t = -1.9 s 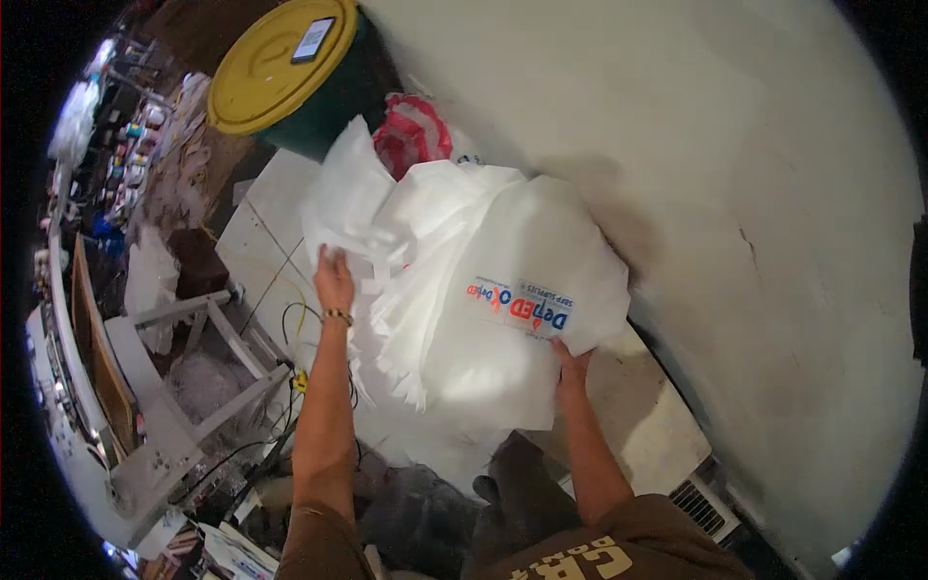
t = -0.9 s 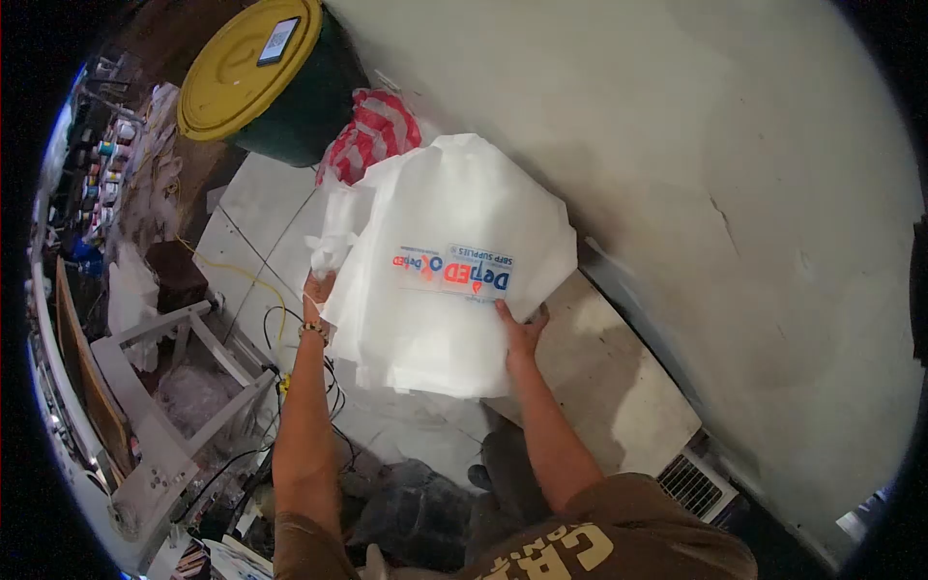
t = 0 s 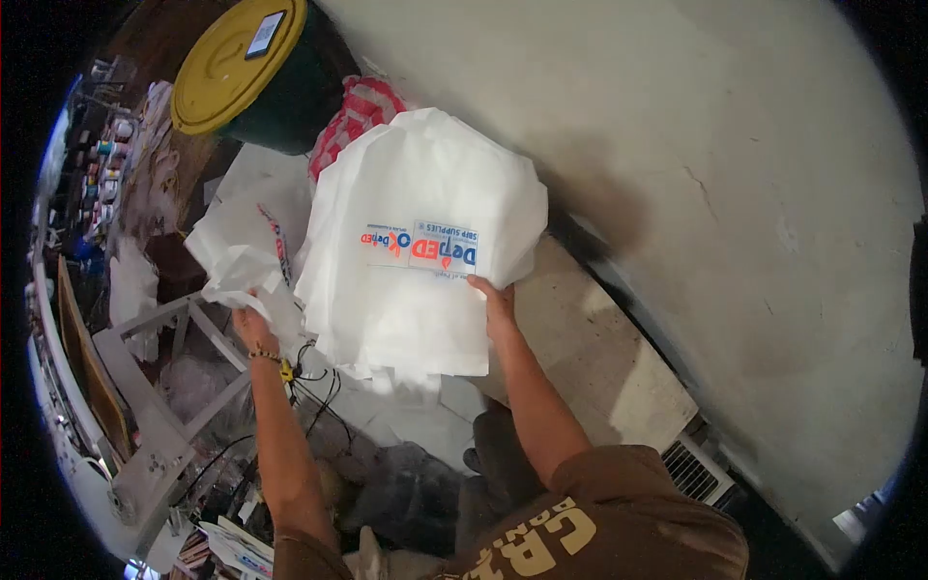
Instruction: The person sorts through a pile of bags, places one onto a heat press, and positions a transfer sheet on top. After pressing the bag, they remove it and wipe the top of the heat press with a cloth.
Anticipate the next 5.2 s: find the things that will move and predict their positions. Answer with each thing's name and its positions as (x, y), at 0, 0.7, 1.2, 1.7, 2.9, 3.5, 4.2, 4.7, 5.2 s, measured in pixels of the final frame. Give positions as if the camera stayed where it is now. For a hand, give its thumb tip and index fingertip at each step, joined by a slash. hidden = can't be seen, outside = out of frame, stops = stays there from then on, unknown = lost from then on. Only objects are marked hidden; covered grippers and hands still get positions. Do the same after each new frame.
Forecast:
white tote bag with printed logo: (254, 239) (253, 388) (290, 513) outside (664, 463) (733, 432) outside outside outside
white tote bag with printed logo: hidden hidden hidden hidden (285, 505) (485, 208) (464, 239) stops
stack of white printed tote bags: (418, 246) (497, 263) (481, 282) (444, 510) stops
left hand: (255, 289)/(251, 283) (248, 432)/(243, 425) (269, 541)/(258, 526) outside outside (560, 289)/(552, 261) outside outside outside
right hand: (472, 275)/(485, 259) (540, 290)/(547, 281) (474, 352)/(480, 360) outside/(349, 575) (783, 456)/(774, 417) (780, 458)/(764, 431) outside outside outside

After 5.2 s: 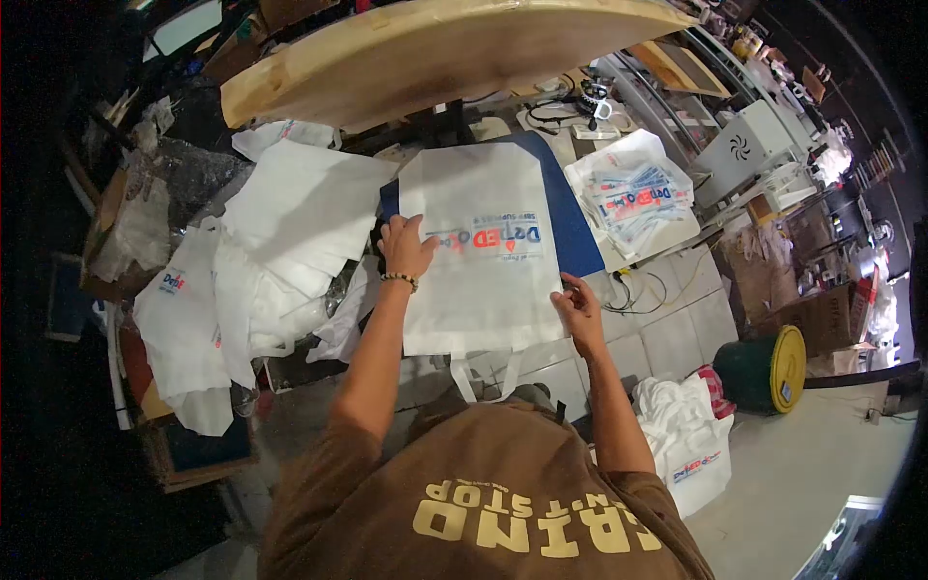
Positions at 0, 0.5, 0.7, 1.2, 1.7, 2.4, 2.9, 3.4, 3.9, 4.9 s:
white tote bag with printed logo: (478, 249) (481, 246) (480, 244) (480, 247) (475, 244) (472, 239) (486, 255) (484, 250) (734, 353) (683, 460)
clear peeled transfer film: (481, 238) (487, 237) (485, 241) (496, 246) (516, 239) (514, 234) (491, 224) (390, 210) (488, 246) (663, 376)
left hand: (433, 237)/(418, 216) (452, 253)/(451, 253) (476, 278)/(475, 279) (498, 291)/(499, 284) (536, 265)/(535, 251) (522, 237)/(520, 237) (494, 207)/(490, 209) (372, 177)/(375, 169) (500, 226)/(501, 224) (663, 367)/(668, 353)
right hand: (554, 293)/(560, 273) (555, 294)/(560, 276) (554, 294)/(560, 274) (556, 294)/(561, 275) (552, 287)/(562, 263) (552, 293)/(552, 275) (552, 293)/(551, 275) (540, 275)/(540, 253) (720, 413)/(735, 409) (660, 462)/(657, 479)

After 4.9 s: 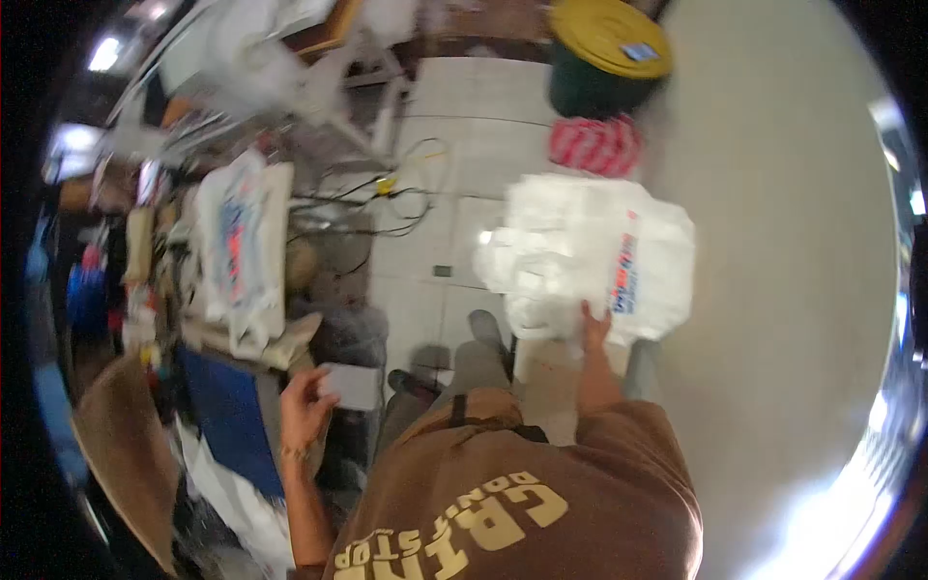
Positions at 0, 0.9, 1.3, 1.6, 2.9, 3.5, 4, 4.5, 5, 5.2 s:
white tote bag with printed logo: (609, 261) (507, 264) stops
clear peeled transfer film: (351, 387) (380, 415) hidden hidden hidden hidden hidden hidden hidden hidden
plain white tote bag: hidden hidden hidden hidden hidden hidden (220, 526) outside (224, 572) (193, 574)
left hand: (335, 391)/(327, 372) (375, 438)/(369, 423) (272, 503)/(273, 499) (232, 500)/(237, 520) (241, 463)/(240, 471) (241, 485)/(227, 496) (215, 550)/(215, 548) outside (176, 576)/(178, 579) outside
right hand: (582, 300)/(609, 303) (414, 352)/(414, 344) (388, 413)/(386, 404) (327, 495)/(322, 487) (220, 378)/(220, 357) (225, 387)/(224, 359) (224, 393)/(208, 367) outside/(185, 579) (174, 512)/(167, 516) (179, 517)/(168, 527)

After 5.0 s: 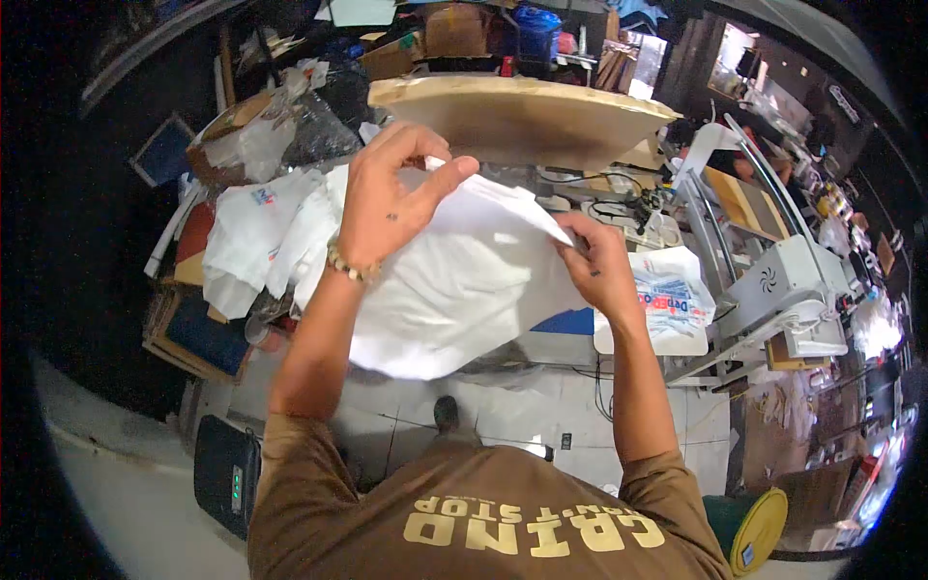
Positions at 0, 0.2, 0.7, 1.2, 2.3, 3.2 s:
plain white tote bag: (457, 283) (511, 249) (474, 328) (588, 280) (523, 283) (521, 267)
plain white tote bag: hidden hidden (385, 268) (314, 145) (275, 208) (275, 208)
left hand: (468, 167)/(448, 158) (466, 173)/(438, 135) (398, 255)/(380, 212) (288, 97)/(289, 84) (463, 268)/(461, 259) (548, 272)/(560, 245)
right hand: (563, 245)/(553, 223) (583, 274)/(575, 242) (523, 379)/(552, 337) (698, 295)/(704, 289) (567, 375)/(585, 342) (555, 352)/(581, 332)

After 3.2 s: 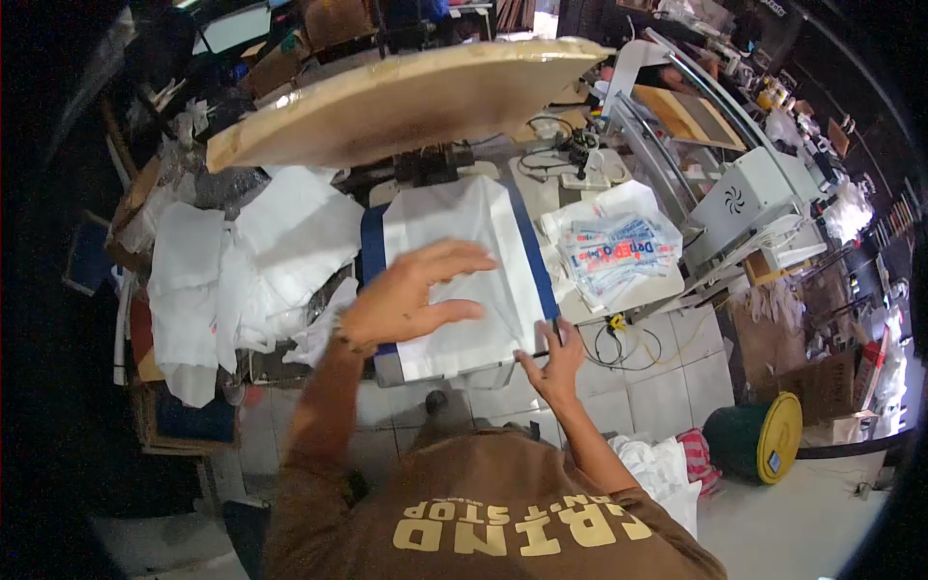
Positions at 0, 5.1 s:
plain white tote bag: (457, 268) (473, 345)
heat press upper platen with handle: (406, 104) (448, 261)
right hand: (522, 351)/(544, 322) (490, 427)/(492, 421)

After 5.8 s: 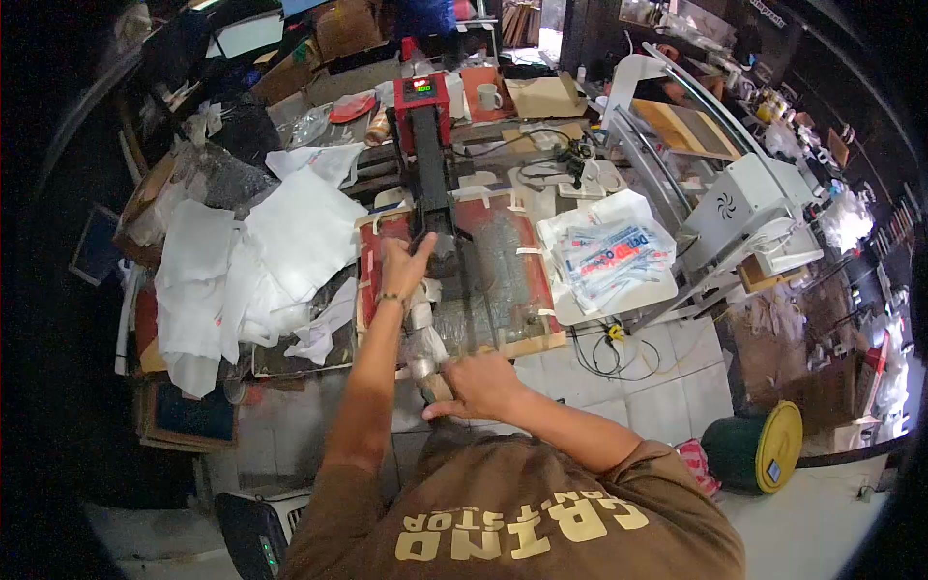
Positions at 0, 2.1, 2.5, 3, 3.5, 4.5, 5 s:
plain white tote bag: hidden (416, 186) (442, 166) (460, 178) (465, 177) (442, 217) (446, 331)
heat press upper platen with handle: (457, 283) (403, 140) (399, 113) stops
logo transfer sheet: hidden hidden hidden hidden hidden (453, 155) (454, 258)
left hand: (432, 244)/(412, 235) (344, 212)/(359, 221) (355, 211)/(367, 212) (375, 178)/(377, 165) (389, 192)/(388, 181) (438, 282)/(434, 263) (408, 372)/(421, 357)

